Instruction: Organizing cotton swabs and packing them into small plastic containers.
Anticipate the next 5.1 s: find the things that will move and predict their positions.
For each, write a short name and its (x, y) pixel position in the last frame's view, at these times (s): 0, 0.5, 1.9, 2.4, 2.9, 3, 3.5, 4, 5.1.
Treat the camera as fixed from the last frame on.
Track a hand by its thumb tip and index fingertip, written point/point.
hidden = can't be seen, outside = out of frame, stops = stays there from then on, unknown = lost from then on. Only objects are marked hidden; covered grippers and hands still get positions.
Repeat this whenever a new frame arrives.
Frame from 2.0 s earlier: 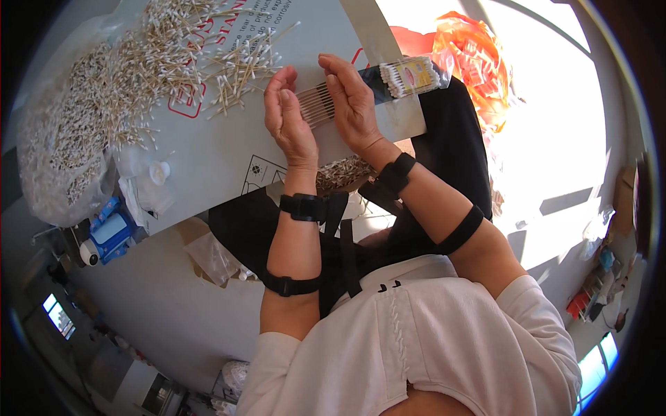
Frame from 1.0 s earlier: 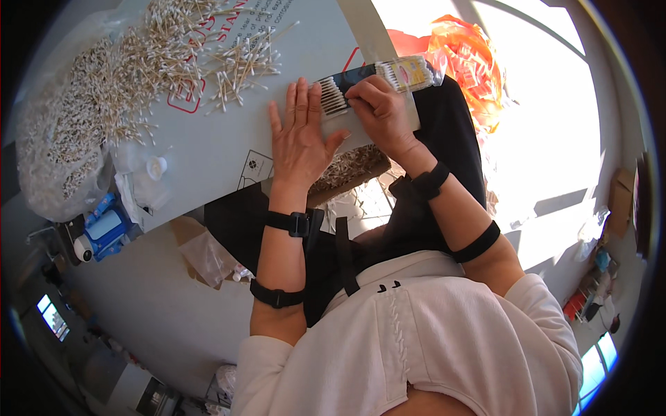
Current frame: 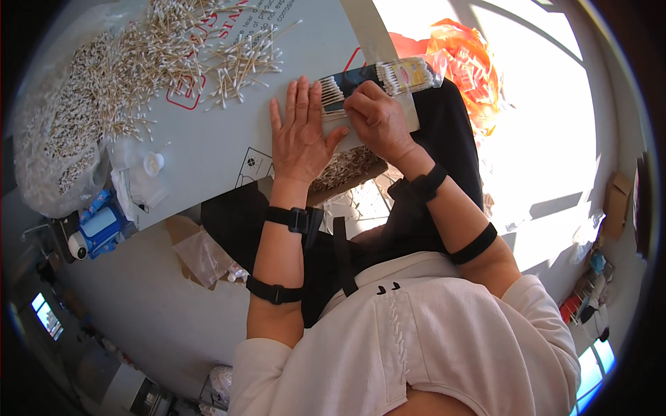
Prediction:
right hand: (350, 109)/(348, 105) (349, 104)/(347, 98) (355, 106)/(352, 104) (355, 115)/(351, 112) (353, 107)/(347, 98) (350, 101)/(344, 92) (345, 96)/(339, 89) (333, 85)/(334, 83) (285, 48)/(288, 46)

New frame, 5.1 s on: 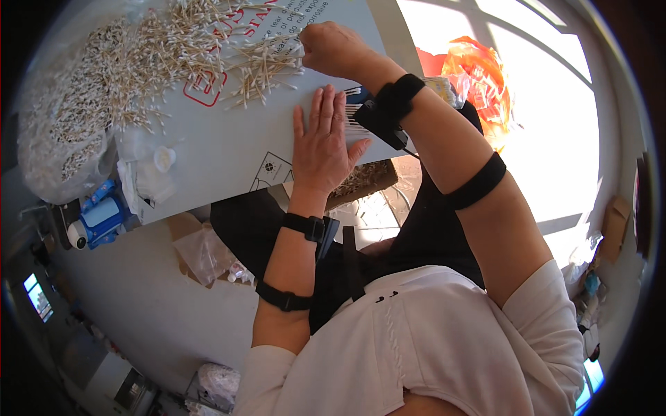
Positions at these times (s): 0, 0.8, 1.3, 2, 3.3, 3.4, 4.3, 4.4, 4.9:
bunch of wooden cotton swabs: (351, 112) (346, 112) (354, 110) (378, 104) (398, 99) (400, 98) (406, 97) hidden hidden
left hand: (365, 141)/(340, 94) (353, 128)/(322, 89) (326, 91)/(316, 70) (379, 127)/(359, 83) (406, 124)/(391, 79) (407, 121)/(393, 78) (400, 76)/(382, 55) (409, 75)/(391, 54) (407, 97)/(383, 76)
right hand: (311, 54)/(314, 53) (368, 84)/(359, 71) (377, 85)/(371, 68) (392, 121)/(379, 74) (415, 98)/(411, 72) (419, 96)/(417, 70) (436, 75)/(427, 66) (436, 75)/(427, 67) (429, 83)/(427, 70)

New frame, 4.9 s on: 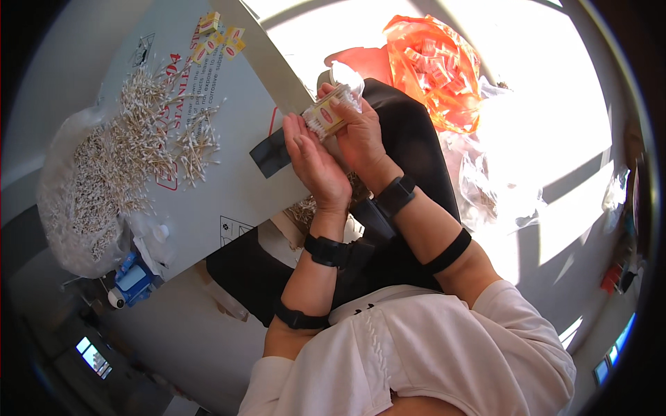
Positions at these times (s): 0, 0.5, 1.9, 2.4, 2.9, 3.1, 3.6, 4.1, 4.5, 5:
clear swab packet with yellow label: (332, 111) (344, 105) (321, 178) (313, 192) (313, 175) (314, 169) (313, 160) (313, 160) (306, 156) (303, 160)
left hand: (293, 136)/(286, 115) (283, 131)/(285, 111) (310, 190)/(314, 162) (310, 194)/(307, 186) (324, 183)/(317, 167) (327, 178)/(318, 162) (324, 167)/(318, 160) (318, 147)/(316, 145) (304, 150)/(303, 142) (298, 161)/(291, 160)
right hand: (334, 99)/(335, 84) (330, 100)/(332, 84) (319, 150)/(306, 149) (302, 166)/(290, 167) (319, 141)/(298, 153) (325, 136)/(299, 151) (332, 130)/(303, 148) (324, 164)/(315, 157) (320, 157)/(321, 154) (317, 157)/(323, 154)

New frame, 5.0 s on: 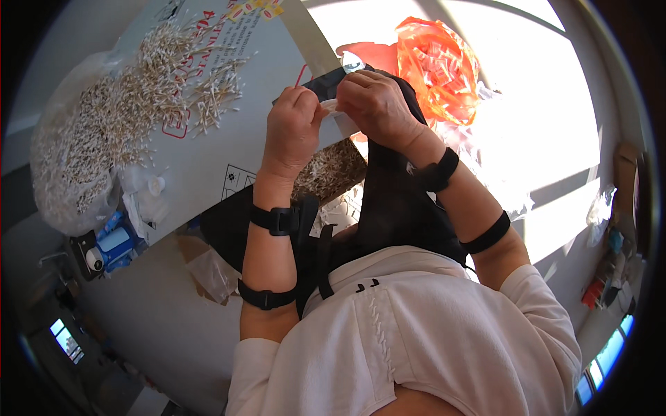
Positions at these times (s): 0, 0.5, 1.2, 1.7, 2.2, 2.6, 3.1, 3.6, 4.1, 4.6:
left hand: (321, 111)/(317, 106) (324, 113)/(323, 105) (314, 106)/(313, 105) (310, 102)/(311, 98) (308, 107)/(309, 104) (311, 106)/(308, 106) (313, 112)/(311, 108) (305, 109)/(306, 106) (308, 109)/(306, 107) (303, 105)/(298, 107)
right hand: (342, 106)/(349, 102) (335, 112)/(339, 108) (335, 106)/(335, 102) (334, 99)/(336, 97) (335, 98)/(337, 95) (331, 105)/(332, 101) (337, 101)/(337, 100) (334, 105)/(334, 101) (322, 107)/(327, 101) (329, 108)/(326, 97)

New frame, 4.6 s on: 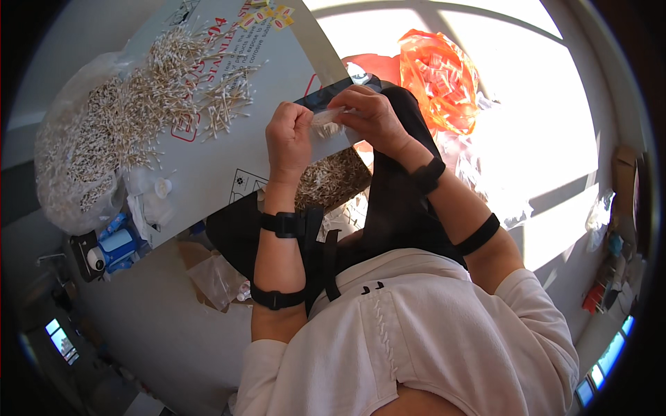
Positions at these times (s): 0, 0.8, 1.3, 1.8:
left hand: (311, 114)/(307, 116) (317, 120)/(312, 121) (313, 121)/(310, 121) (303, 129)/(302, 124)

